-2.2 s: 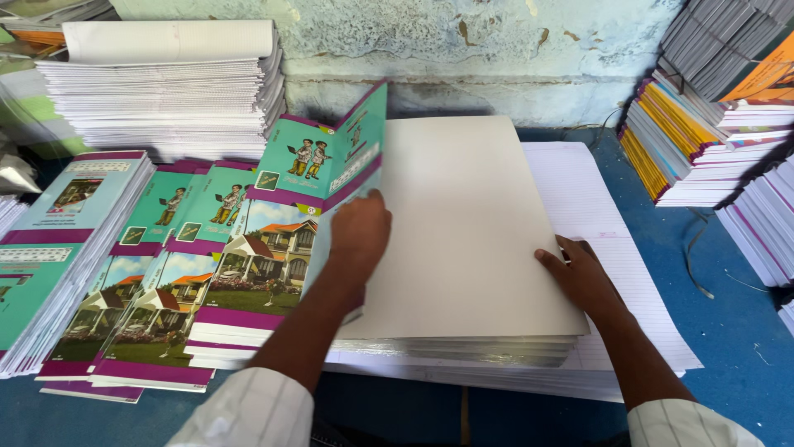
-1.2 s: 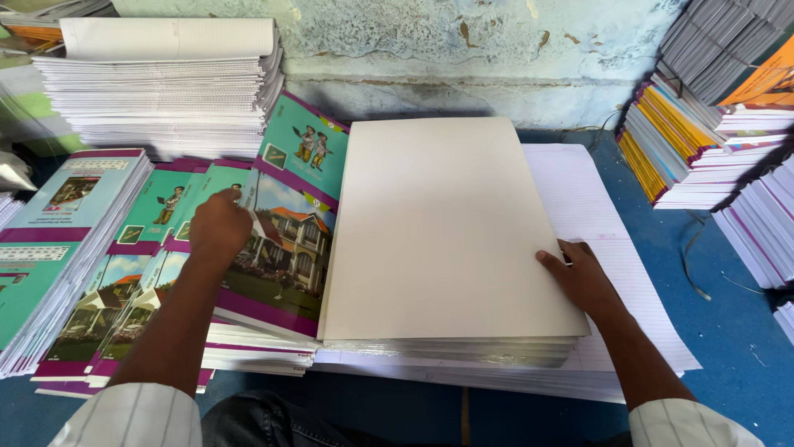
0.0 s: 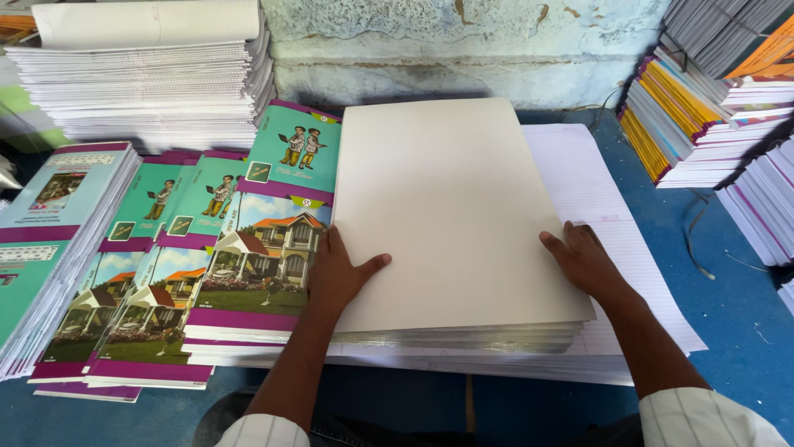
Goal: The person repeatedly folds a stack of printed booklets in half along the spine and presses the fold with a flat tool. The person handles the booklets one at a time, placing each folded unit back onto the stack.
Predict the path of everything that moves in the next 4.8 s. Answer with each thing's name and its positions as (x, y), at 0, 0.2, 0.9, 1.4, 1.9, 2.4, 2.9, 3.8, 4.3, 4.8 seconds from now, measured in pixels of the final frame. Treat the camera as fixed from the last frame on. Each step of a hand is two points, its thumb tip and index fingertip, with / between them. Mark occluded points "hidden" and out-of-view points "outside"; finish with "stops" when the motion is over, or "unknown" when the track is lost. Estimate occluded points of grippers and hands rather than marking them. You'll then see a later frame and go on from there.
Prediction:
teal and purple printed booklet cover: (444, 211) (445, 211) (446, 209) (450, 207) (445, 194) (450, 211) (494, 214) (504, 216) (502, 217) (493, 215)
left hand: (389, 260)/(328, 227) (389, 259)/(328, 227) (388, 259)/(328, 226) (386, 259)/(328, 227) (334, 225)/(335, 233) (349, 246)/(334, 257) (388, 254)/(367, 254) (407, 256)/(375, 248) (419, 253)/(434, 244) (434, 232)/(432, 228)
right hand: (542, 231)/(568, 225) (543, 231)/(566, 226) (545, 235)/(559, 229) (556, 235)/(565, 216) (554, 232)/(556, 226) (556, 243)/(562, 230) (615, 227)/(611, 224) (633, 197)/(615, 186) (597, 185)/(582, 172) (523, 211)/(522, 173)

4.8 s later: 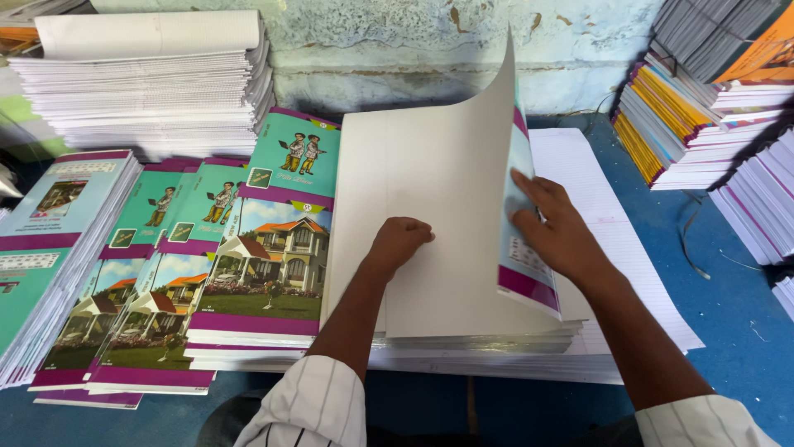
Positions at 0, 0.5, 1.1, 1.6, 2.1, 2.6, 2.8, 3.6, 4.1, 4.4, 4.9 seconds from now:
teal and purple printed booklet cover: (490, 217) (472, 198) (453, 192) (453, 190) (445, 193) (446, 194) (447, 195) (444, 197) stops
left hand: (432, 236)/(430, 232) (417, 207)/(425, 228) (415, 216)/(421, 226) (414, 209)/(419, 221) (398, 209)/(410, 217) (399, 214)/(407, 224) (401, 215)/(406, 223) (399, 227)/(385, 224) (389, 226)/(384, 226) (391, 223)/(388, 213) (428, 234)/(412, 214)
right hand: (519, 214)/(518, 176) (448, 240)/(449, 198) (452, 206)/(456, 170) (462, 200)/(473, 173) (458, 186)/(466, 162) (447, 191)/(465, 163) (448, 193)/(467, 164) (440, 201)/(457, 169) (438, 209)/(454, 175) stops

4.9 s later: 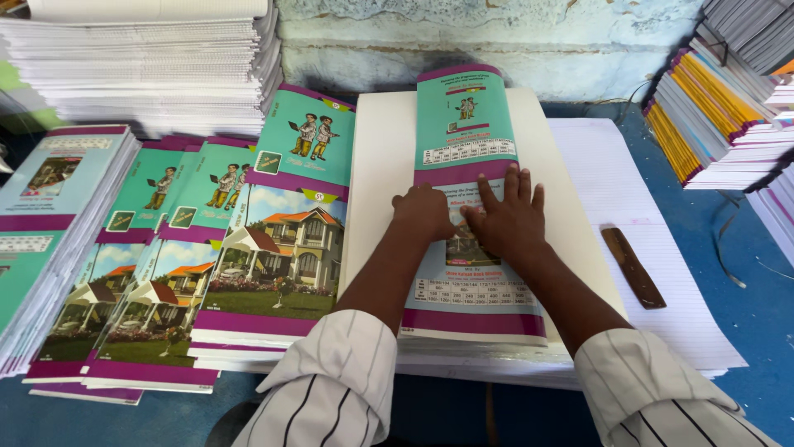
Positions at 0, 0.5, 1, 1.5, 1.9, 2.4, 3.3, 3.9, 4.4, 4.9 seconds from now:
flat dark brown creasing tool: (633, 267) (633, 267) (633, 267) (635, 270) (636, 273) (610, 202) (518, 195) (513, 155) (512, 121) (513, 101)
left hand: (453, 236)/(435, 212) (444, 235)/(441, 203) (444, 236)/(446, 201) (445, 238)/(448, 209) (467, 247)/(448, 207) (467, 248)/(446, 197) (464, 248)/(447, 203) (468, 247)/(448, 202) (468, 249)/(447, 198) (471, 251)/(445, 196)
right hand: (464, 210)/(483, 173) (466, 215)/(484, 184) (467, 217)/(484, 188) (578, 200)/(579, 194) (623, 268)/(638, 264) (610, 215)/(613, 209) (525, 207)/(517, 184) (522, 169)/(517, 149) (518, 138)/(518, 118) (516, 120)/(523, 100)

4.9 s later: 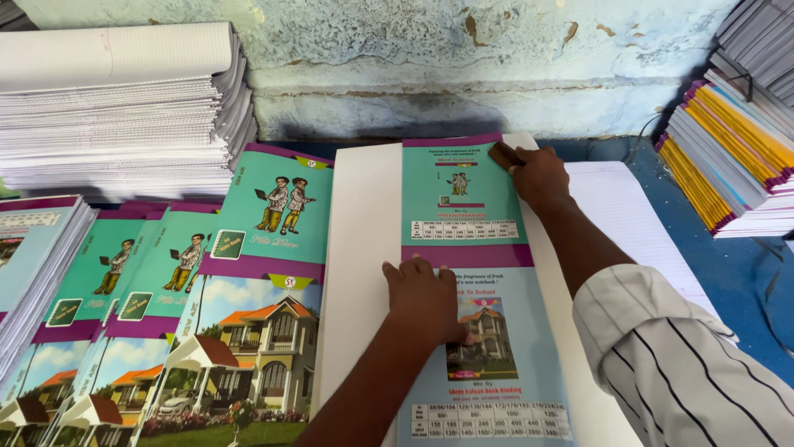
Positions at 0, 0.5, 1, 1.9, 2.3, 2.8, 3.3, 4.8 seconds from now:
flat dark brown creasing tool: (510, 160) (500, 140) (507, 158) (530, 255) (546, 309) (567, 355) (555, 333) outside
left hand: (471, 345)/(436, 271) (471, 347)/(436, 270) (470, 343)/(437, 268) (468, 338)/(437, 263) (469, 337)/(437, 263) (470, 337)/(438, 261) (470, 325)/(435, 254) (466, 321)/(431, 254)
right hand: (513, 170)/(519, 147) (502, 149)/(512, 137) (506, 172)/(510, 149) (519, 236)/(518, 210) (524, 266)/(521, 237) (533, 288)/(528, 254) (530, 271)/(526, 243) (584, 428)/(550, 394)

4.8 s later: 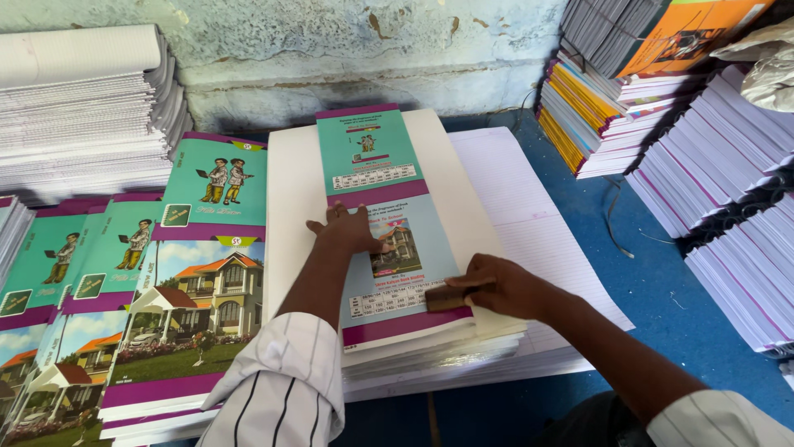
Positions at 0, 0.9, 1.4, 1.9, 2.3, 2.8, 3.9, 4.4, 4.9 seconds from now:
teal and purple printed booklet cover: (385, 214) (385, 215) (385, 223) (382, 226) (379, 229) (335, 225) (209, 246) (194, 253) (193, 253)
flat dark brown creasing tool: (454, 297) (476, 296) (544, 258) (530, 276) stops
left hand: (389, 253)/(359, 207) (388, 259)/(362, 209) (378, 271)/(362, 217) (456, 275)/(410, 239) (444, 281)/(407, 230) (394, 258)/(370, 261) (164, 236)/(166, 237) (172, 281)/(135, 279) (304, 286)/(271, 263)
right hand: (469, 302)/(445, 284) (480, 294)/(464, 278) (542, 258)/(540, 237) (516, 244)/(516, 235) (489, 263)/(502, 251) (490, 263)/(502, 256) (489, 264)/(502, 257) (490, 261)/(498, 251) (495, 257)/(509, 243)

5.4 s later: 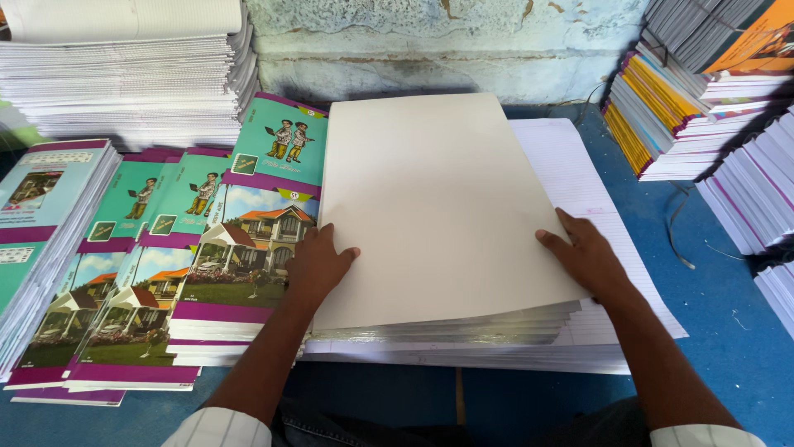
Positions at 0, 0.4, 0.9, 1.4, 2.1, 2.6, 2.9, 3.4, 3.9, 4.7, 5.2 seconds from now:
teal and purple printed booklet cover: (432, 206) (435, 203) (431, 204) (445, 207) (489, 210) (479, 212) (486, 210) (480, 186) (443, 177) (434, 181) (436, 185)
left hand: (357, 252)/(329, 230) (354, 245)/(319, 225) (332, 235)/(331, 231) (353, 244)/(332, 231) (400, 250)/(374, 243) (406, 247)/(374, 230) (408, 249)/(427, 230) (413, 201)/(418, 221) (406, 199)/(412, 207) (394, 197)/(404, 203) (397, 201)/(405, 211)
right hand: (540, 232)/(557, 209) (548, 232)/(550, 220) (546, 242)/(547, 225) (560, 245)/(565, 221) (619, 193)/(598, 184) (573, 194)/(563, 172) (523, 213)/(517, 178) (453, 241)/(451, 202) (423, 245)/(423, 214) (437, 187)/(453, 160) (439, 197)/(455, 162)

